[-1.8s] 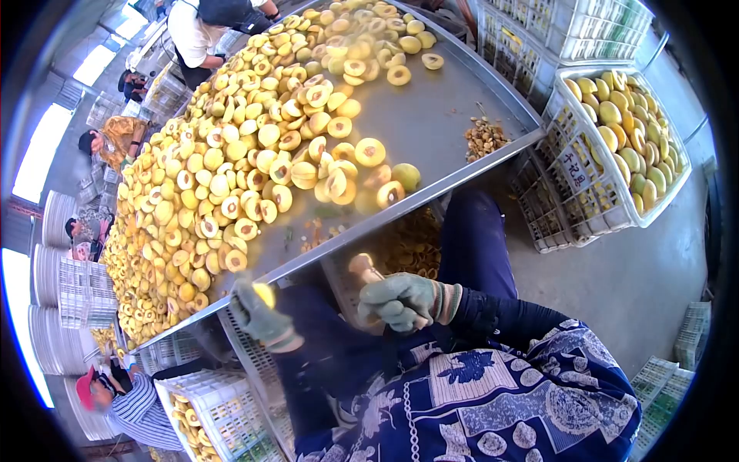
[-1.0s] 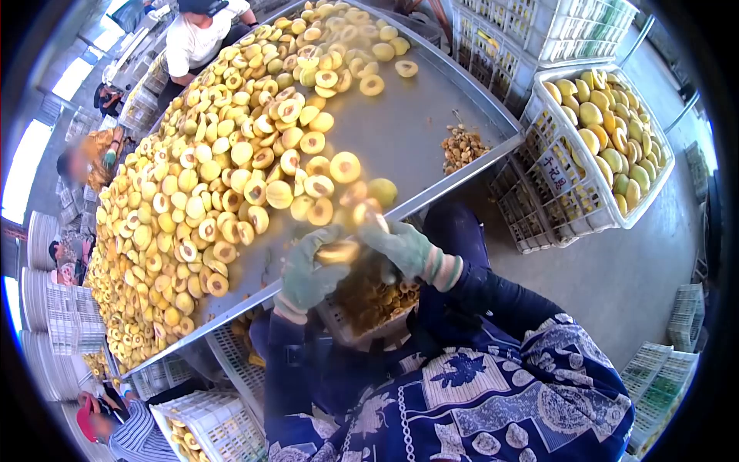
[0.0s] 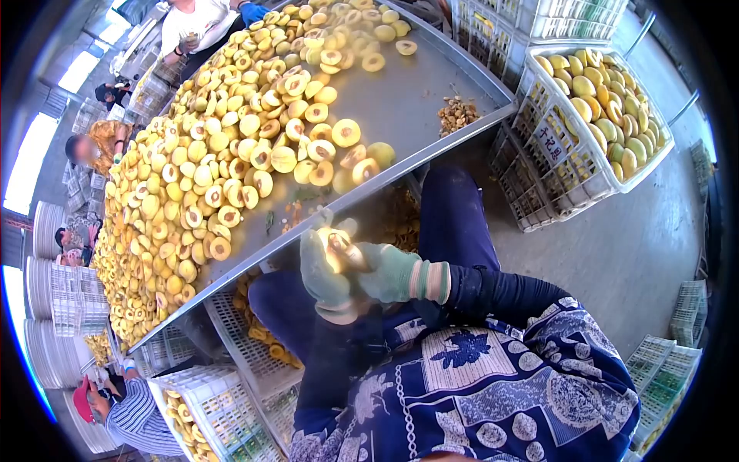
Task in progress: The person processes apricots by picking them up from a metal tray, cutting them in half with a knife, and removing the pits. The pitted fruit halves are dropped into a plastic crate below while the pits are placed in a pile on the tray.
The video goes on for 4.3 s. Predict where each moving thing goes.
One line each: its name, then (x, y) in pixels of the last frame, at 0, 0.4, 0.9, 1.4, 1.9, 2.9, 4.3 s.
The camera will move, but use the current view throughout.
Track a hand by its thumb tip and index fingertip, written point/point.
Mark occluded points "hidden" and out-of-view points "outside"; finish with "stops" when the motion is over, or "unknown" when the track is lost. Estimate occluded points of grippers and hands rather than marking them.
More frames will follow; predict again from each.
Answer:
wooden-handled pitting knife: (353, 254) (359, 262) (362, 267) (356, 272) (331, 271) (409, 203) (350, 252)
yellow apricot half: (335, 248) (341, 254) (346, 253) (339, 254) (309, 251) hidden hidden
yellow apricot half: (365, 171) (365, 171) (365, 171) (365, 171) (365, 171) (370, 159) (327, 247)
left hand: (305, 238)/(320, 214) (308, 231)/(337, 220) (321, 237)/(331, 223) (311, 244)/(320, 223) (308, 250)/(292, 236) (372, 159)/(358, 158) (288, 239)/(314, 215)
right hand: (349, 273)/(344, 259) (359, 283)/(350, 278) (364, 293)/(374, 298) (352, 291)/(358, 307) (334, 277)/(330, 297) (394, 214)/(396, 224) (347, 268)/(344, 246)

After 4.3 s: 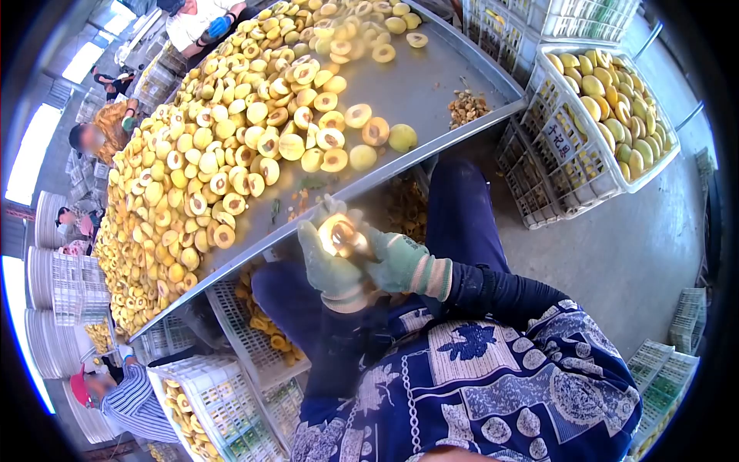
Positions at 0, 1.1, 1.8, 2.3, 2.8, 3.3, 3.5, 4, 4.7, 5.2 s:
wooden-handled pitting knife: (358, 241) (364, 263) (354, 247) (377, 229) (360, 208) (354, 240) (354, 252) (364, 245) (379, 220) (351, 228)
yellow apricot half: (336, 234) (347, 248) (247, 267) hidden hidden hidden hidden hidden hidden hidden
yellow apricot half: (334, 159) (334, 159) (334, 159) (336, 161) (330, 190) (337, 222) (336, 230) (296, 234) hidden hidden
yellow apricot half: (312, 159) (312, 159) (312, 159) (312, 159) (312, 159) (312, 159) (312, 159) (312, 159) (314, 158) (334, 213)
left hand: (296, 225)/(323, 202) (313, 225)/(349, 223) (225, 261)/(233, 253) (341, 154)/(321, 149) (331, 180)/(330, 159) (306, 208)/(326, 188) (304, 217)/(323, 199) (294, 222)/(276, 204) (320, 152)/(306, 149) (303, 198)/(336, 181)
right hand: (355, 257)/(353, 235) (363, 292)/(372, 296) (352, 263)/(354, 283) (370, 245)/(376, 255) (352, 223)/(353, 212) (347, 254)/(345, 240) (349, 265)/(353, 269) (369, 259)/(370, 281) (372, 235)/(376, 247) (347, 239)/(350, 224)

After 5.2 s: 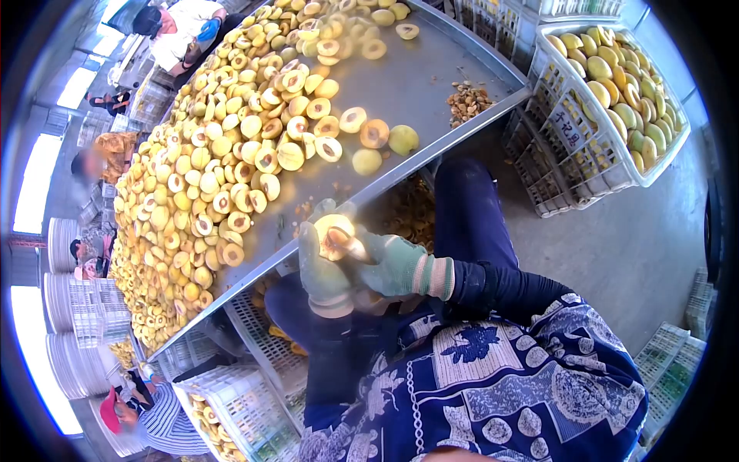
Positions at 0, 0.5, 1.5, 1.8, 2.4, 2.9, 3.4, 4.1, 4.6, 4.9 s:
wooden-handled pitting knife: (353, 247) (359, 273) (370, 244) (381, 231) (367, 226) (364, 248) (373, 263) (370, 255) (385, 209) (386, 221)
yellow apricot half: (334, 234) (342, 254) hidden hidden hidden hidden hidden hidden hidden hidden
yellow apricot half: (328, 148) (328, 148) (328, 148) (335, 148) (343, 224) (343, 239) (356, 247) (282, 264) hidden hidden
greenish-yellow apricot half: (366, 162) (366, 162) (366, 162) (366, 162) (366, 162) (366, 162) (366, 162) (366, 162) (367, 159) (336, 156)
left hand: (298, 227)/(332, 201) (305, 243)/(326, 219) (259, 229)/(242, 219) (337, 154)/(332, 127) (319, 205)/(334, 193) (310, 229)/(329, 207) (331, 223)/(347, 215) (266, 250)/(263, 239) (367, 163)/(344, 152) (350, 153)/(343, 146)
right hand: (349, 259)/(353, 242) (350, 294)/(356, 289) (366, 261)/(373, 272) (373, 246)/(379, 257) (359, 242)/(354, 222) (364, 267)/(363, 246) (376, 289)/(382, 293) (370, 269)/(368, 286) (377, 227)/(381, 231) (380, 235)/(382, 238)

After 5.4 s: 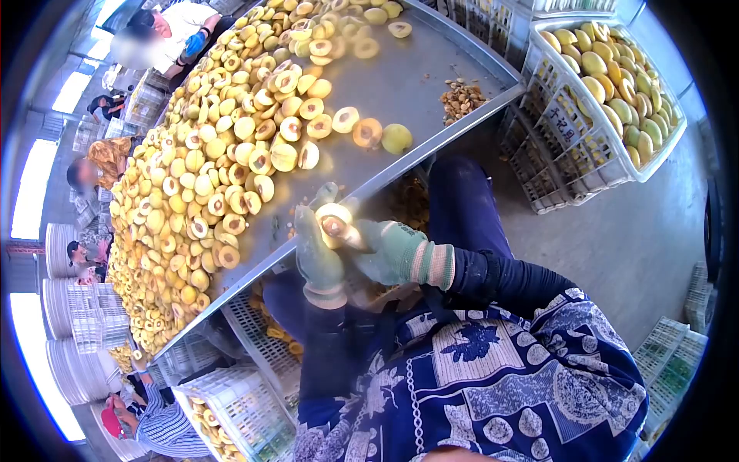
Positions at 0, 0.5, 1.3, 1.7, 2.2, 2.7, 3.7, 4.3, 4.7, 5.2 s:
wooden-handled pitting knife: (351, 236) (361, 249) (374, 233) (366, 241) (372, 252) (377, 261) (330, 273) (368, 229) (382, 231) (380, 210)
greenish-yellow apricot half: (334, 223) (341, 239) (344, 238) (345, 237) (358, 245) (358, 250) (297, 246) hidden hidden hidden
yellow apricot half: (308, 155) (308, 155) (308, 155) (308, 155) (308, 155) (308, 155) (308, 155) (308, 155) (317, 158) (337, 213)
left hand: (296, 208)/(329, 190) (314, 216)/(334, 210) (318, 209)/(346, 207) (315, 209)/(346, 207) (338, 209)/(362, 218) (333, 223)/(355, 212) (295, 239)/(282, 226) (267, 214)/(258, 207) (326, 160)/(309, 154) (341, 225)/(332, 203)
right hand: (350, 251)/(353, 236) (360, 268)/(347, 245) (371, 253)/(375, 247) (368, 257)/(364, 235) (396, 273)/(388, 253) (377, 288)/(379, 290) (345, 275)/(342, 299) (362, 242)/(368, 249) (377, 236)/(386, 243) (365, 216)/(372, 226)

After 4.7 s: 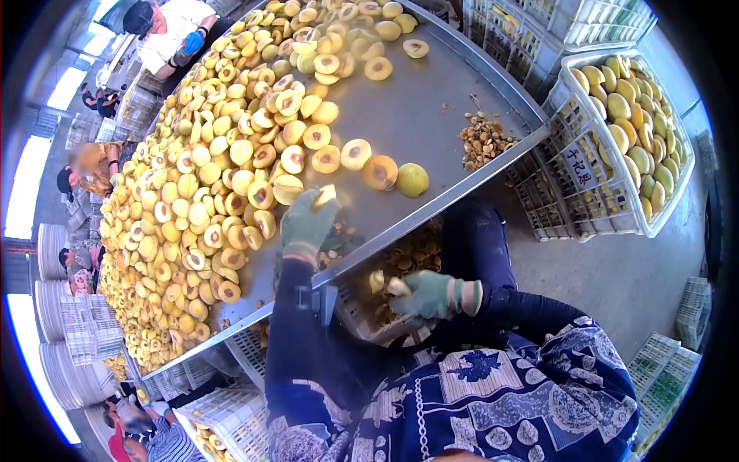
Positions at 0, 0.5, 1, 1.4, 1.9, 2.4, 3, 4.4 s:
wooden-handled pitting knife: (397, 286) (399, 272) (399, 289) (387, 304) (384, 310) (371, 326) (380, 345) (433, 265)
yellow apricot half: (324, 196) (352, 273) (376, 294) (356, 314) (349, 322) (351, 334) (362, 326) hidden
green apricot half: (412, 179) (412, 179) (412, 179) (412, 179) (412, 179) (412, 179) (412, 179) (382, 183)
left hand: (335, 201)/(315, 190) (356, 283)/(349, 265) (363, 302)/(359, 285) (333, 314)/(324, 282) (323, 323)/(325, 287) (307, 333)/(324, 298) (326, 314)/(346, 292) (393, 199)/(393, 160)
right hand: (392, 294)/(401, 298) (385, 282)/(389, 284) (375, 309)/(372, 291) (372, 316)/(363, 303) (368, 324)/(363, 320) (369, 343)/(359, 323) (386, 371)/(391, 369) (418, 281)/(417, 282)

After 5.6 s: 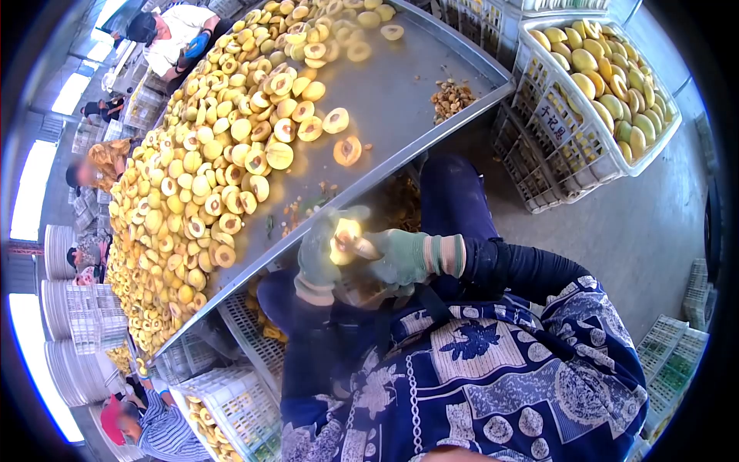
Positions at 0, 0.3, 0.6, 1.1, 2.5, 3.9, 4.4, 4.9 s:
wooden-handled pitting knife: (364, 247) (360, 243) (358, 257) (343, 262) (357, 215) (355, 264) (351, 277) (342, 264)
green apricot half: (344, 240) (342, 233) (340, 240) (303, 254) hidden hidden hidden hidden
orange apricot half: (348, 150) (348, 150) (348, 150) (348, 150) (335, 202) (334, 256) (330, 263) (275, 270)
left hand: (330, 212)/(350, 205) (315, 216)/(334, 199) (315, 231)/(328, 212) (308, 238)/(286, 229) (301, 196)/(320, 172) (309, 235)/(322, 214) (305, 242)/(320, 223) (278, 249)/(262, 240)
right hand: (362, 269)/(357, 257) (354, 265)/(358, 272) (362, 286)/(372, 291) (350, 270)/(352, 294) (348, 231)/(343, 217) (350, 278)/(352, 282) (358, 305)/(362, 312) (348, 273)/(343, 299)

